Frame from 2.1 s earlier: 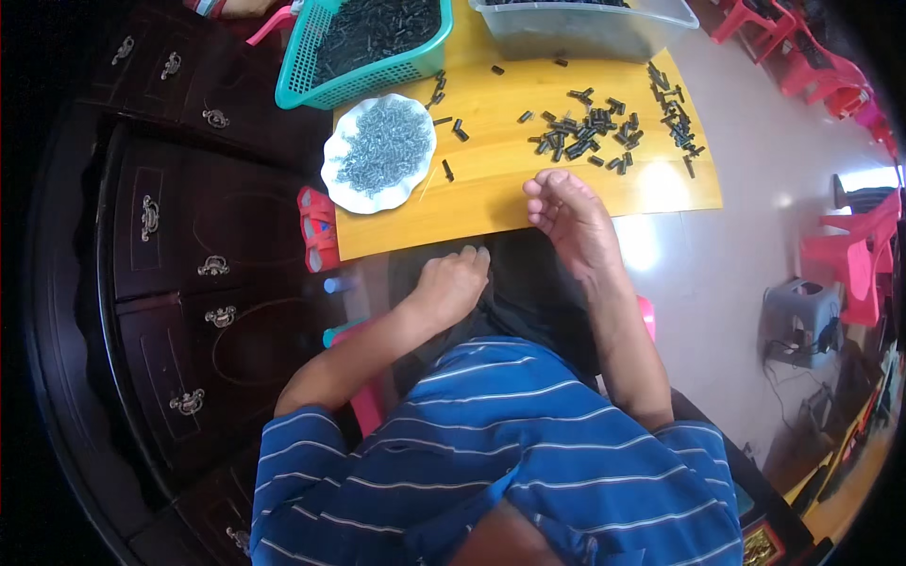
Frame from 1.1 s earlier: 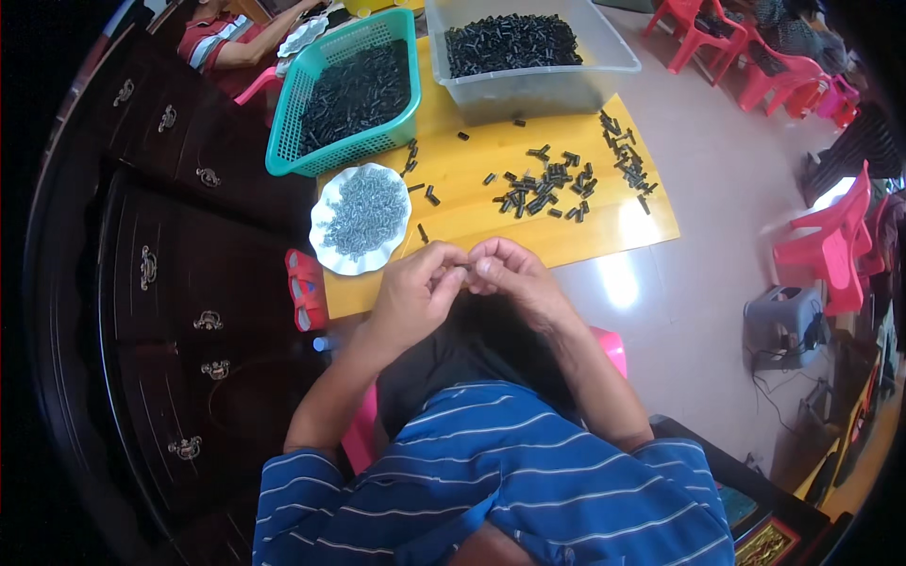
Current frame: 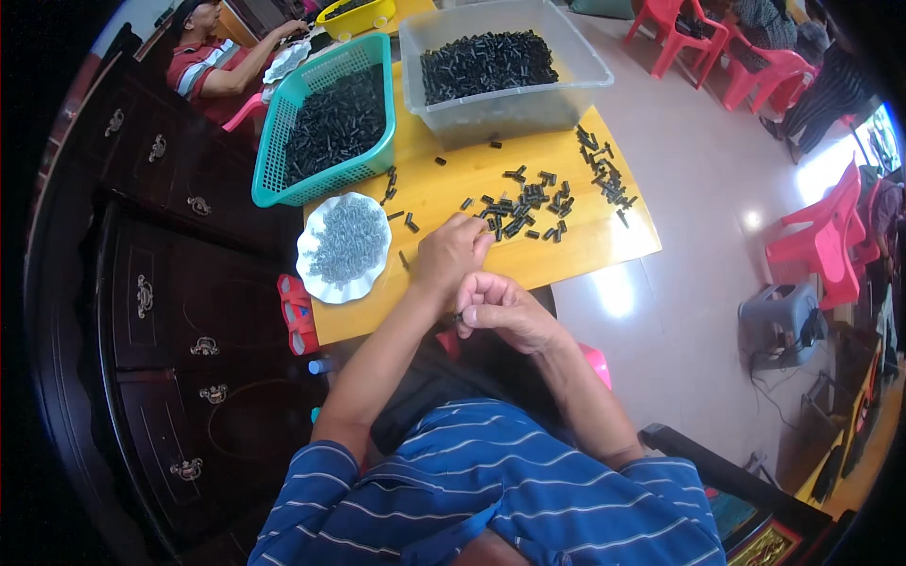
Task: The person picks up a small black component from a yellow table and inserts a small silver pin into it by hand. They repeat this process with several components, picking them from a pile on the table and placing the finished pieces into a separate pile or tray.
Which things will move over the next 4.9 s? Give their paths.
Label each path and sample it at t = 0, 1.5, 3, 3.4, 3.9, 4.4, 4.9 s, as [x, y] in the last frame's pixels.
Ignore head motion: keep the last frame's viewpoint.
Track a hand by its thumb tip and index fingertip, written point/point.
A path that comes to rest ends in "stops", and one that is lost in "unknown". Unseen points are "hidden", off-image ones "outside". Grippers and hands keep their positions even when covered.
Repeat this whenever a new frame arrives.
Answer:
small black plastic sleeve: [460, 317] hidden [473, 290] [470, 287] [475, 275] [469, 279] [467, 281]
thin black plastic plunger: hidden hidden hidden hidden [456, 253] [457, 279] [457, 278]
left hand: [488, 235]/[485, 223] [447, 271]/[442, 262] [487, 209]/[485, 204] [486, 210]/[482, 208] [449, 251]/[445, 244] [448, 279]/[446, 276] [449, 279]/[447, 273]
right hand: [466, 308]/[466, 308] [469, 275]/[464, 273] [486, 284]/[476, 278] [483, 280]/[473, 276] [487, 272]/[481, 268] [479, 275]/[475, 270] [473, 283]/[476, 276]

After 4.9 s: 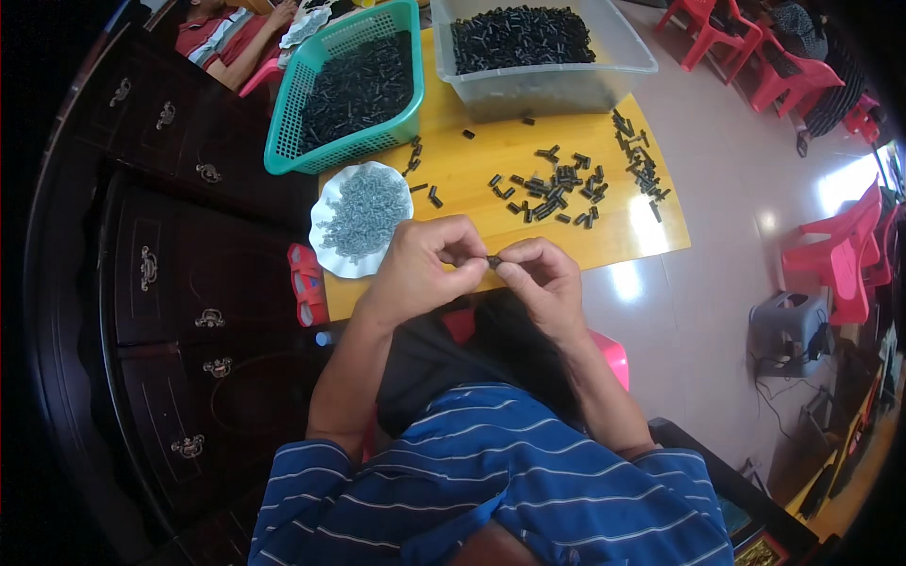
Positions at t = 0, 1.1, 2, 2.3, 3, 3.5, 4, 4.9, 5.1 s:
small black plastic sleeve: [494, 262] [500, 250] [391, 153] hidden hidden hidden hidden hidden hidden
left hand: [477, 259]/[475, 253] [500, 256]/[507, 230] [402, 162]/[403, 142] [352, 101]/[348, 70] [520, 204]/[523, 193] [522, 208]/[524, 195] [525, 218]/[527, 207] [522, 230]/[523, 226] [519, 229]/[522, 225]
right hand: [500, 265]/[504, 257] [528, 245]/[501, 245] [537, 235]/[519, 241] [525, 239]/[507, 246] stops

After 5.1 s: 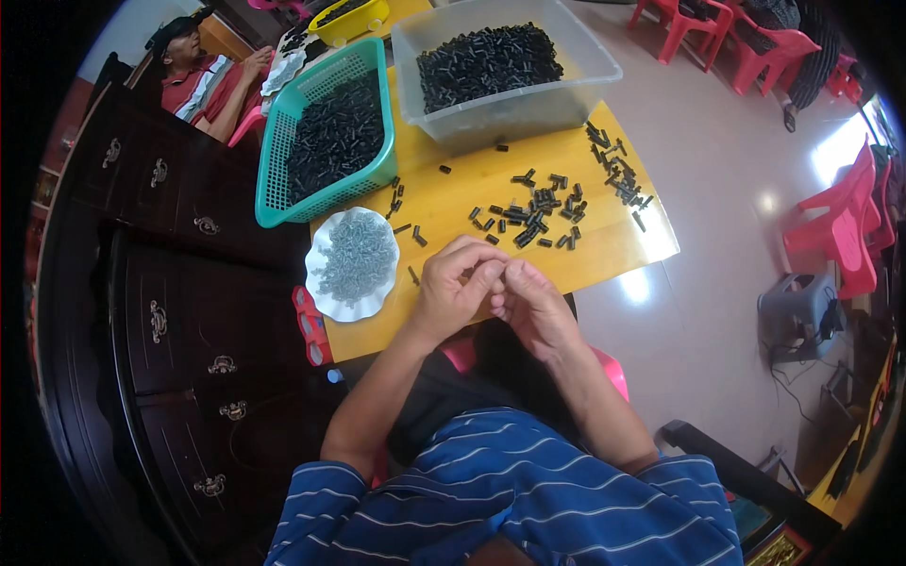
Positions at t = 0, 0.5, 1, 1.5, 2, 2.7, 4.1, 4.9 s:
thin black plastic plunger: [477, 224] [477, 224] [477, 224] [477, 224] [477, 224] [477, 224] [477, 224] [463, 258]
left hand: [498, 261]/[501, 256] [465, 271]/[464, 251] [476, 276]/[471, 273] [469, 243]/[469, 231] [480, 206]/[478, 199] [479, 202]/[476, 197] [474, 281]/[478, 273] [470, 233]/[466, 228]
right hand: [515, 261]/[506, 272] [498, 274]/[482, 280] [498, 275]/[481, 282] [498, 272]/[488, 284] [501, 270]/[486, 273] [498, 272]/[484, 272] [497, 275]/[491, 276] [504, 272]/[495, 272]

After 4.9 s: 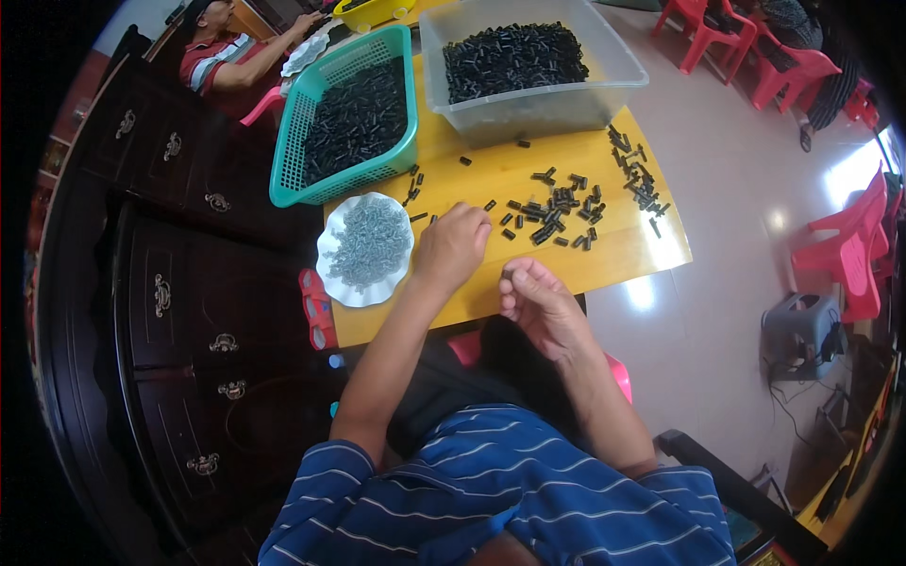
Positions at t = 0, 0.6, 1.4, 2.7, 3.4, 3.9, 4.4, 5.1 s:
thin black plastic plunger: [484, 247] [472, 274] [482, 284] [493, 278] [497, 266] [495, 273] [505, 264] hidden
left hand: [487, 226]/[484, 222] [471, 272]/[471, 251] [477, 278]/[486, 250] [488, 274]/[492, 266] [486, 262]/[492, 253] [485, 265]/[492, 258] [490, 273]/[496, 238] [502, 283]/[504, 261]
right hand: [520, 268]/[510, 266] [506, 276]/[502, 271] [502, 281]/[501, 274] [503, 279]/[499, 270] [513, 271]/[503, 265] [506, 277]/[495, 270] [513, 274]/[501, 268] [518, 266]/[497, 268]

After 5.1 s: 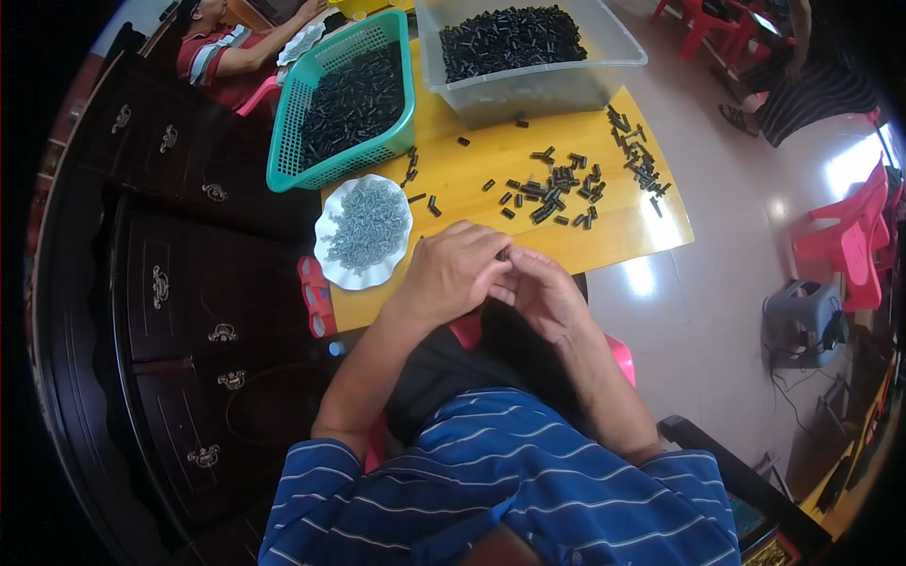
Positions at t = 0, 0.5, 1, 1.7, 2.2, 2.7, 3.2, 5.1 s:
small black plastic sleeve: hidden hidden hidden hidden [513, 231] [513, 248] [509, 255] hidden
left hand: [503, 261]/[505, 240] [499, 270]/[506, 247] [365, 131]/[359, 104] [556, 229]/[559, 216] [503, 229]/[505, 218] [506, 181]/[511, 173] [525, 176]/[536, 171] [490, 255]/[484, 249]
right hand: [519, 244]/[497, 247] [512, 255]/[497, 259] [485, 271]/[481, 285] [528, 286]/[517, 311] [528, 234]/[519, 238] [526, 241]/[520, 241] [520, 248]/[515, 247] [504, 255]/[498, 263]

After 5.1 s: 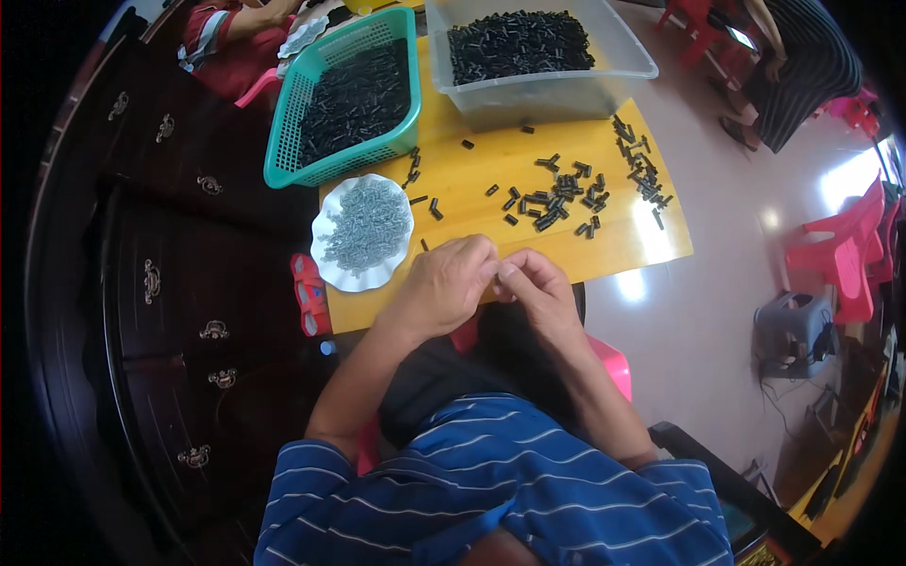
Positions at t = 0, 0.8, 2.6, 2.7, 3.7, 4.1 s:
left hand: [492, 262]/[486, 256] [375, 222]/[373, 203] [469, 274]/[467, 268] [468, 272]/[467, 267] [480, 279]/[479, 274] [478, 275]/[476, 272]
right hand: [505, 263]/[500, 271] [498, 272]/[494, 280] [496, 279]/[492, 268] [497, 279]/[493, 268] [504, 270]/[489, 262] [507, 263]/[500, 263]

